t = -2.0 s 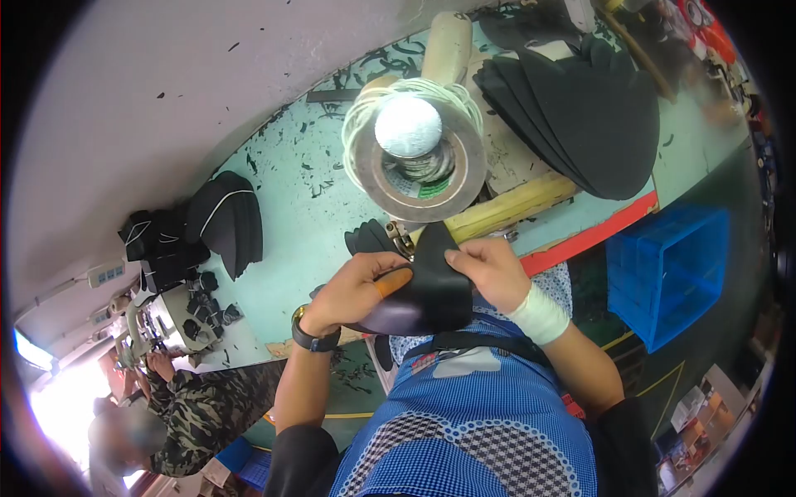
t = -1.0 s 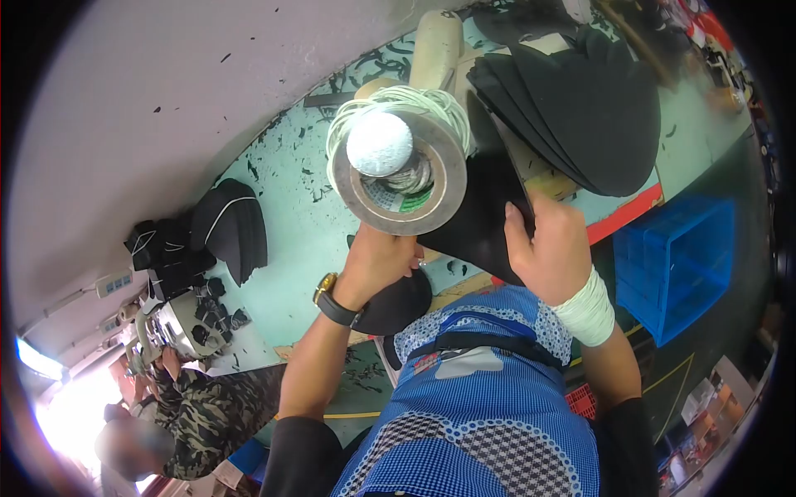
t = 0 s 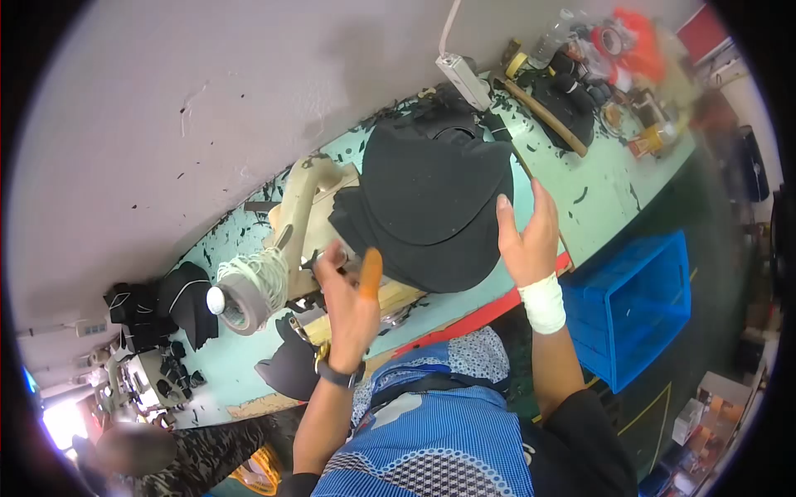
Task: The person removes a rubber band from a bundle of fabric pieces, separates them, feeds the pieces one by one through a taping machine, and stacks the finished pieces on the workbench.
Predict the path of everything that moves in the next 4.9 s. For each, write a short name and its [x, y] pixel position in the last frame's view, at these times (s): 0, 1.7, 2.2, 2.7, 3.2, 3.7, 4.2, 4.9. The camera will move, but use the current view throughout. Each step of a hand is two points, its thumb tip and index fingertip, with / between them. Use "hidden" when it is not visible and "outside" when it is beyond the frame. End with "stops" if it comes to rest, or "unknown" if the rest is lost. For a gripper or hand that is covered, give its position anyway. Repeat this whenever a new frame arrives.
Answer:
black fabric piece: [433, 186] [415, 250] [583, 120] [457, 388] [360, 424] [376, 365] [514, 299] [411, 232]
black fabric piece: [291, 367] [291, 367] [291, 367] [291, 367] [291, 367] [291, 367] [291, 367] [337, 369]
left hand: [385, 263]/[352, 244] [404, 301]/[379, 270] [402, 264]/[378, 259] [362, 396]/[361, 374] [279, 406]/[283, 396] [316, 320]/[324, 328] [284, 337]/[287, 342] [294, 370]/[297, 363]
right hand: [506, 203]/[531, 178] [508, 165]/[511, 162] [642, 151]/[649, 146] [404, 334]/[405, 348] [347, 402]/[317, 389] [391, 372]/[397, 354] [463, 343]/[478, 333] [324, 361]/[331, 363]

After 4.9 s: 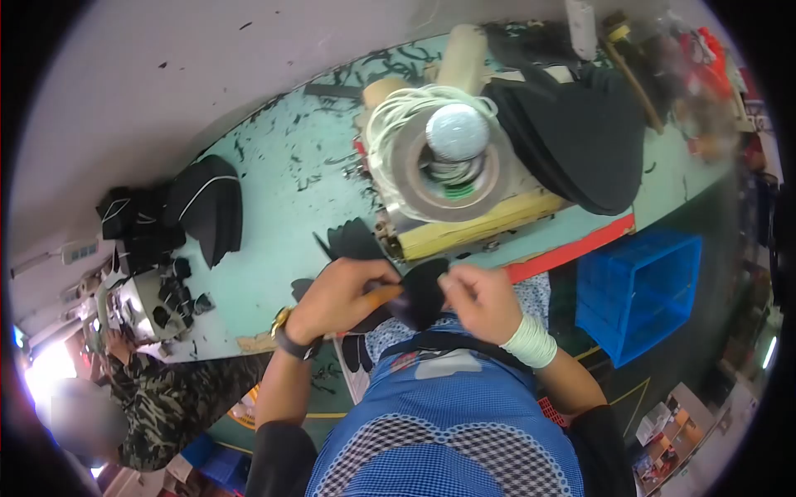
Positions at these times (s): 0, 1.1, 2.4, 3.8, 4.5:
black fabric piece: [410, 296] [504, 225] [493, 221] [619, 123] [595, 138]
black fabric piece: hidden [378, 294] [378, 294] [371, 289] [400, 273]
left hand: [391, 296]/[393, 285] [428, 226]/[422, 247] [421, 219]/[415, 233] [353, 286]/[336, 276] [401, 228]/[395, 225]
right hand: [445, 283]/[450, 286] [552, 234]/[548, 227] [531, 250]/[526, 216] [529, 159]/[545, 92] [437, 240]/[427, 253]

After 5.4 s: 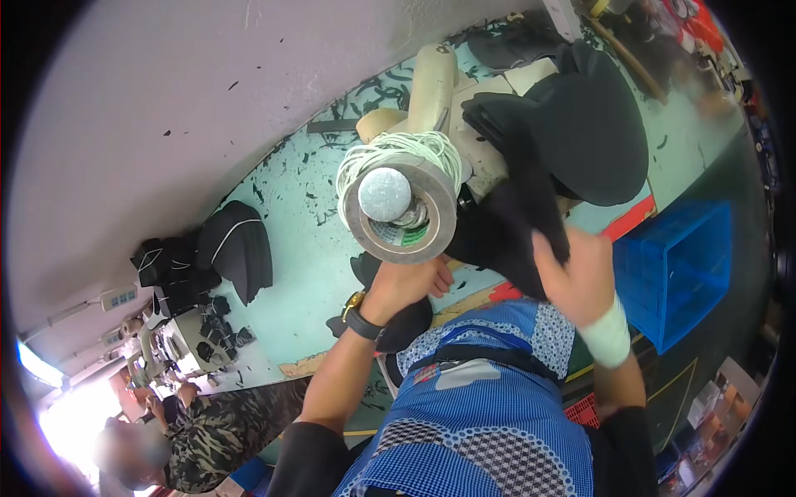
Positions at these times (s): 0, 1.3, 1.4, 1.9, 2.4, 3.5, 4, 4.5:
black fabric piece: [512, 224] [585, 137] [585, 137] [585, 137] [585, 137] hidden hidden hidden
black fabric piece: [398, 323] [421, 290] [465, 266] [478, 237] [712, 261] [594, 137] stops
black fabric piece: hidden hidden hidden [395, 318] [395, 318] [438, 282] [478, 240] [726, 257]
left hand: [436, 242]/[441, 265] [420, 246]/[411, 244] [434, 255]/[426, 254] [420, 247]/[423, 262] [390, 275]/[386, 291] [426, 245]/[417, 239] [422, 243]/[421, 261] [375, 261]/[375, 279]
right hand: [533, 246]/[531, 240] [448, 279]/[446, 285] [485, 279]/[484, 281] [512, 225]/[509, 213] [643, 292]/[667, 264] [450, 286]/[448, 286] [512, 234]/[504, 214] [670, 289]/[697, 257]

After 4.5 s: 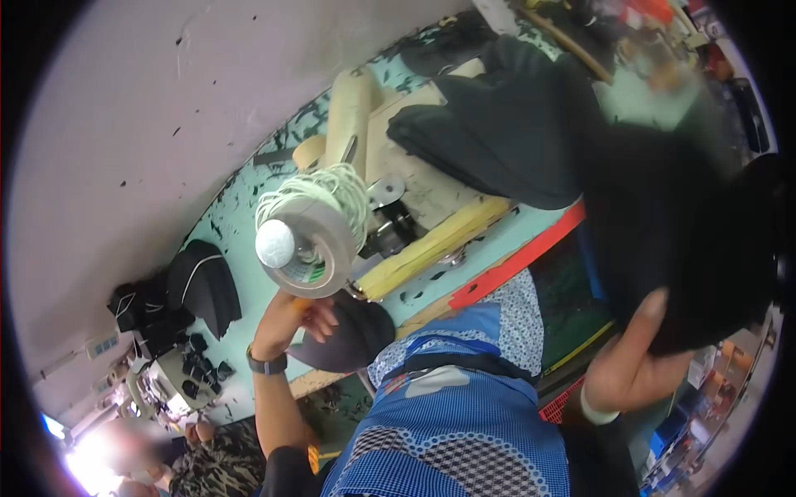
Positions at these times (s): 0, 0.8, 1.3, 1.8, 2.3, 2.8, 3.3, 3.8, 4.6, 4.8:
black fabric piece: [678, 236] [506, 132] [504, 138] [504, 138] [504, 138] [504, 138] hidden hidden hidden hidden
black fabric piece: [348, 335] [354, 332] [393, 323] [403, 287] [421, 249] [668, 228] [511, 117] [512, 131] stops
black fabric piece: hidden hidden hidden hidden [350, 338] [350, 338] [364, 337] [343, 349] [435, 286] [428, 266]
left hand: [323, 286]/[327, 303] [335, 339]/[316, 325] [379, 325]/[376, 324] [375, 265]/[366, 268] [367, 271]/[369, 291] [317, 295]/[317, 303] [354, 311]/[340, 311] [345, 342]/[338, 339] [381, 287]/[378, 290] [366, 282]/[371, 297]
right hand: [615, 280]/[643, 241] [546, 115]/[571, 72] [408, 288]/[414, 294] [414, 299]/[416, 301] [443, 240]/[445, 234] [620, 271]/[618, 245] [507, 183]/[499, 155] [405, 334]/[400, 316] [470, 282]/[467, 283] [473, 258]/[469, 252]

